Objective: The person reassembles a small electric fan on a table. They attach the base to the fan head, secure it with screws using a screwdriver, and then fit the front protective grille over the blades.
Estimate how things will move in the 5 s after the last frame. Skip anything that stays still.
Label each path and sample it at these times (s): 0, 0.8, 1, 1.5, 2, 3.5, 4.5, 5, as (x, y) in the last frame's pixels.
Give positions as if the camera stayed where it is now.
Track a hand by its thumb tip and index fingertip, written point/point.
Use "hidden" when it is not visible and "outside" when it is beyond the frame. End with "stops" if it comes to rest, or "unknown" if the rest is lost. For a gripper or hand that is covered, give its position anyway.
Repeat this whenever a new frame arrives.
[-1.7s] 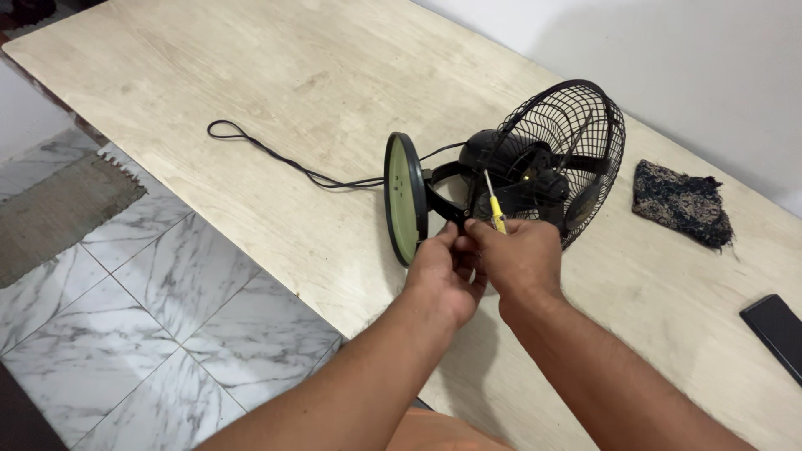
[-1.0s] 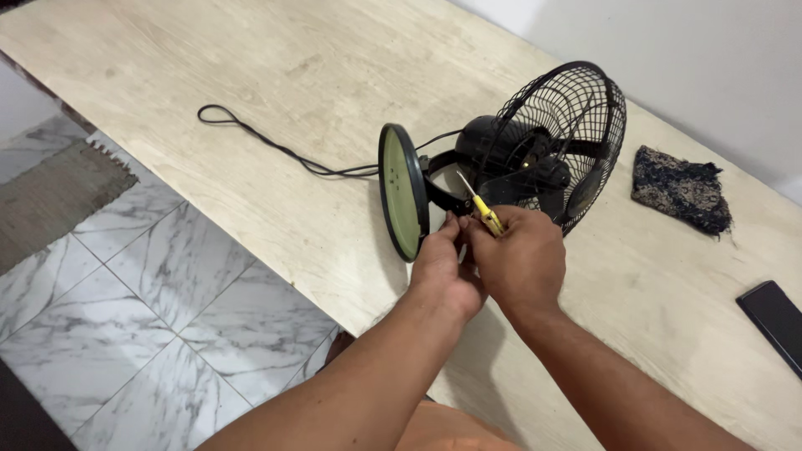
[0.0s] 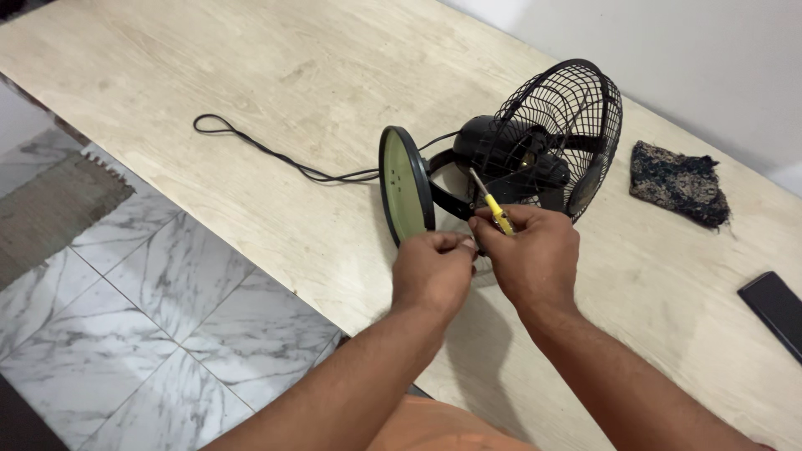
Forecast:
small black electric fan: (501, 163) (503, 167) (492, 173) (497, 186) (491, 182) (468, 204) (476, 206) (484, 208)
yellow and red screwdriver: (496, 212) (503, 225) (530, 217) (568, 230) (604, 168) (514, 167) (557, 156) (574, 160)
left hand: (469, 241)/(475, 241) (447, 204)/(457, 195) (476, 186)/(481, 181) (509, 196)/(508, 189) (529, 148)/(516, 165) (455, 139)/(462, 146) (508, 121)/(476, 134) (517, 118)/(505, 128)
right hand: (478, 222)/(483, 214) (463, 222)/(468, 216) (492, 214)/(494, 213) (528, 216)/(525, 221) (558, 166)/(552, 165) (459, 192)/(474, 179) (498, 166)/(509, 166) (516, 167)/(529, 157)

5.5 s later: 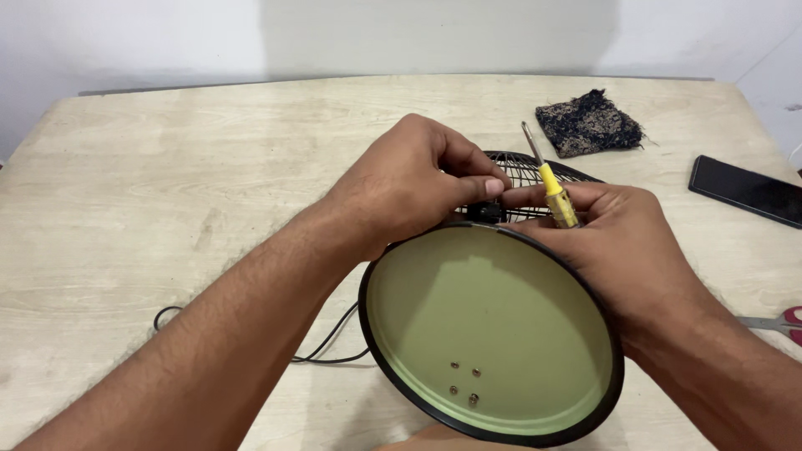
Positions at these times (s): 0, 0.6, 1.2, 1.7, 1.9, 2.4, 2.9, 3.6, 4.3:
small black electric fan: (491, 278) (496, 278) (500, 272) (499, 270) (500, 272) (501, 265) (502, 264) (503, 262) (510, 271)
yellow and red screwdriver: (555, 193) (561, 190) (572, 189) (578, 188) (576, 191) (585, 190) (581, 188) (578, 144) (572, 145)
left hand: (503, 184)/(497, 186) (514, 186)/(493, 200) (515, 185)/(507, 189) (517, 177)/(522, 168) (527, 184)/(523, 180) (499, 183)/(503, 184) (487, 206)/(501, 189) (488, 200)/(498, 185) (496, 200)/(502, 189)
right hand: (509, 229)/(506, 207) (516, 222)/(515, 213) (526, 225)/(524, 208) (529, 222)/(528, 204) (528, 222)/(526, 209) (532, 215)/(530, 199) (532, 216)/(526, 200) (537, 186)/(533, 177) (540, 175)/(542, 180)

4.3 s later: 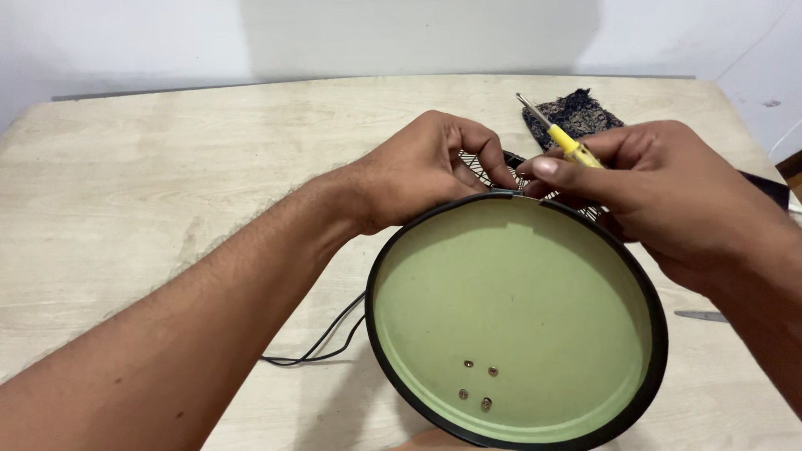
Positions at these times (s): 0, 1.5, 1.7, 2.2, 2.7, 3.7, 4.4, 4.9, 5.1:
yellow and red screwdriver: (570, 147) (591, 143) (588, 181) (583, 180) (595, 145) (583, 112) (574, 113) (583, 111) (585, 103)
left hand: (497, 205)/(503, 193) (497, 206)/(505, 191) (498, 207)/(506, 190) (507, 203)/(511, 192) (498, 201)/(503, 189) (499, 213)/(508, 198) (501, 215)/(512, 198) (501, 216)/(517, 201) (499, 218)/(518, 203)
right hand: (540, 178)/(541, 183) (541, 185)/(541, 171) (547, 220)/(542, 190) (542, 216)/(537, 192) (589, 165)/(574, 156) (596, 79)/(606, 46) (582, 82)/(585, 53) (592, 79)/(593, 49) (600, 76)/(598, 35)

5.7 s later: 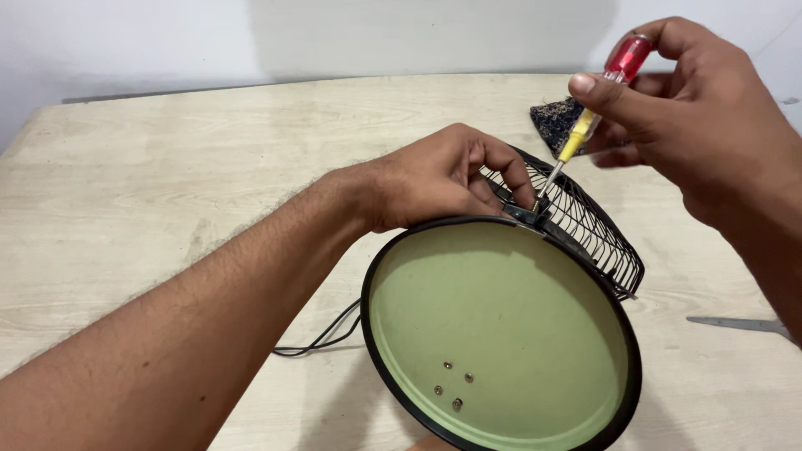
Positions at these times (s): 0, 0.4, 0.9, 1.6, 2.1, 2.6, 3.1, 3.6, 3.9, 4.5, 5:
yellow and red screwdriver: (594, 113) (593, 131) (603, 118) (588, 110) (582, 124) (589, 126) (551, 115) (564, 122) (557, 114) (550, 133) (547, 138)
left hand: (506, 222)/(523, 207) (509, 222)/(523, 210) (520, 229)/(537, 218) (514, 215)/(538, 200) (501, 215)/(527, 204) (500, 210)/(529, 186) (500, 214)/(525, 204) (485, 212)/(525, 203) (492, 220)/(521, 209) (501, 240)/(520, 222) (500, 253)/(516, 234)
right hand: (585, 82)/(607, 61) (596, 77)/(592, 69) (602, 69)/(596, 44) (578, 81)/(598, 29) (564, 92)/(582, 53) (589, 93)/(598, 61) (550, 85)/(546, 35) (547, 93)/(563, 62) (568, 82)/(558, 39) (547, 105)/(548, 63) (550, 121)/(547, 58)

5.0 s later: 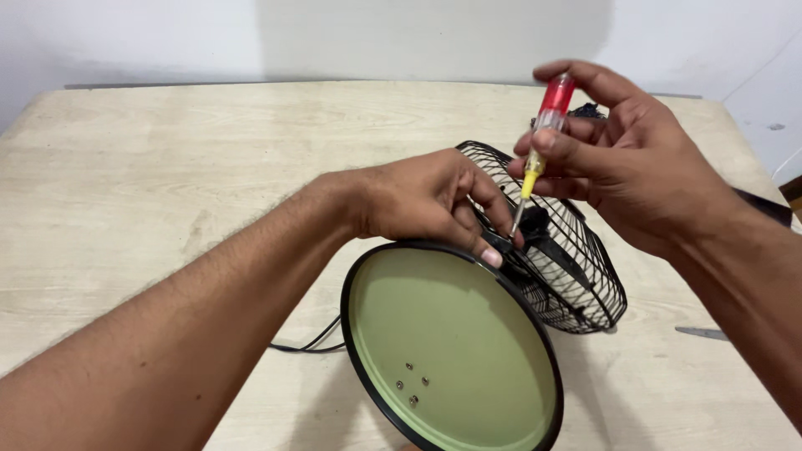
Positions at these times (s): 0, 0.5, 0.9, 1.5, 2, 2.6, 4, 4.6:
small black electric fan: (484, 288) (484, 286) (482, 284) (455, 293) (447, 289) (441, 316) (455, 344) (456, 344)
yellow and red screwdriver: (540, 153) (550, 151) (570, 160) (497, 226) (485, 237) (482, 253) (462, 237) (454, 243)
left hand: (488, 263)/(506, 244) (493, 259)/(511, 242) (482, 266)/(503, 247) (435, 261)/(425, 233) (454, 319)/(419, 254) (393, 303)/(405, 267) (406, 315)/(410, 289) (406, 324)/(414, 296)
right hand: (543, 137)/(543, 75) (555, 133)/(553, 76) (546, 152)/(578, 138) (499, 251)/(480, 227) (476, 256)/(476, 229) (478, 267)/(475, 247) (473, 253)/(447, 252) (469, 252)/(437, 256)

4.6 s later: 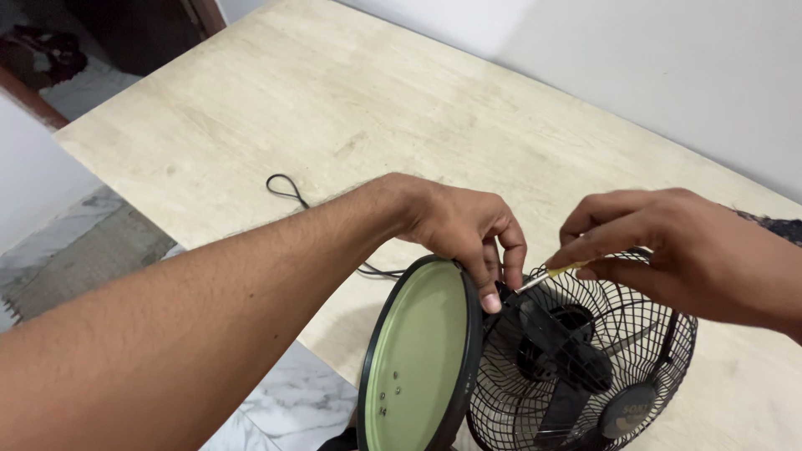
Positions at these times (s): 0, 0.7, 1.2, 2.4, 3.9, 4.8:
small black electric fan: (526, 357) (528, 354) (543, 335) (495, 310) (496, 302) (495, 314)
yellow and red screwdriver: (574, 264) (568, 260) (549, 258) (559, 211) (587, 257) (585, 253)
left hand: (488, 311)/(506, 291) (483, 307)/(504, 290) (466, 320)/(451, 287) (497, 189)/(525, 180) (551, 220)/(535, 195) (543, 220)/(547, 208)
right hand: (586, 281)/(548, 268) (568, 271)/(551, 276) (545, 265)/(545, 273) (558, 210)/(554, 215) (592, 259)/(585, 260) (594, 246)/(568, 243)

